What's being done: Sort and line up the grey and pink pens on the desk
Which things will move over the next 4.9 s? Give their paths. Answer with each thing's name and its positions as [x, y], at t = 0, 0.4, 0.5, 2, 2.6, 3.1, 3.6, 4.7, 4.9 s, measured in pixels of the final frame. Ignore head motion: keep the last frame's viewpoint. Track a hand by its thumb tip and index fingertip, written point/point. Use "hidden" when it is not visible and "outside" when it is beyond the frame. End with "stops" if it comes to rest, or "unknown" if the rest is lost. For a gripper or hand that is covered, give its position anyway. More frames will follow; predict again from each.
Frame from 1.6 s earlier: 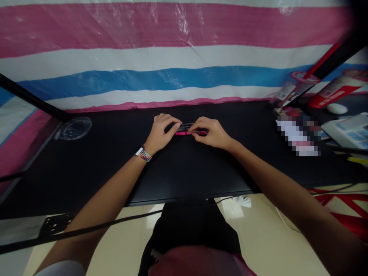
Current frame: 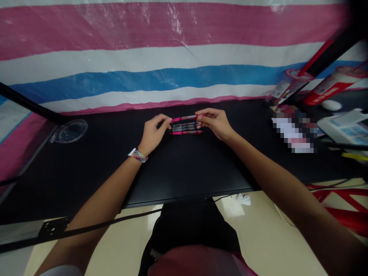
right hand: [197, 118]/[197, 115] [199, 117]/[199, 113] [202, 114]/[202, 110] [197, 119]/[196, 116] [202, 109]/[190, 109] [206, 103]/[190, 108] [207, 103]/[191, 106] [198, 118]/[192, 118] [199, 120]/[191, 121]

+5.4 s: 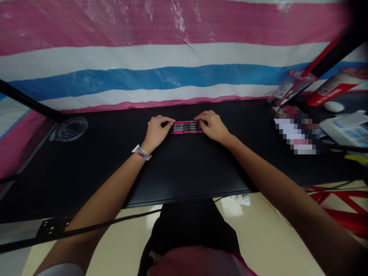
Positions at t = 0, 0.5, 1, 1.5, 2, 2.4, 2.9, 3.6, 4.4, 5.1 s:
pink pen with clear barrel: [187, 133] [187, 133] [187, 134] [189, 123] [187, 120] [190, 119] [189, 116] [189, 112] [187, 116] [187, 117]
left hand: [171, 122]/[176, 121] [170, 122]/[174, 121] [170, 122]/[174, 122] [180, 124]/[182, 123] [178, 121]/[177, 125] [176, 120]/[176, 124] [175, 118]/[172, 122] [169, 111]/[166, 122] [175, 118]/[172, 118] [174, 119]/[173, 112]
right hand: [202, 121]/[192, 121] [194, 129]/[188, 132] [193, 135]/[186, 137] [194, 124]/[192, 120] [195, 121]/[194, 118] [197, 118]/[197, 114] [198, 117]/[198, 113] [202, 113]/[203, 109] [199, 116]/[199, 114] [197, 118]/[197, 115]

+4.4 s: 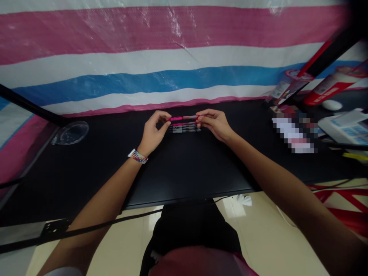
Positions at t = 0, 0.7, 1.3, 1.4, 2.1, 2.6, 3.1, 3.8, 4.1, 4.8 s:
right hand: [197, 118]/[197, 116] [195, 120]/[195, 117] [197, 117]/[193, 115] [195, 117]/[193, 116] [204, 111]/[191, 110] [204, 111]/[193, 111] [204, 111]/[194, 110] [201, 109]/[193, 110] [197, 117]/[193, 115] [199, 121]/[191, 121]

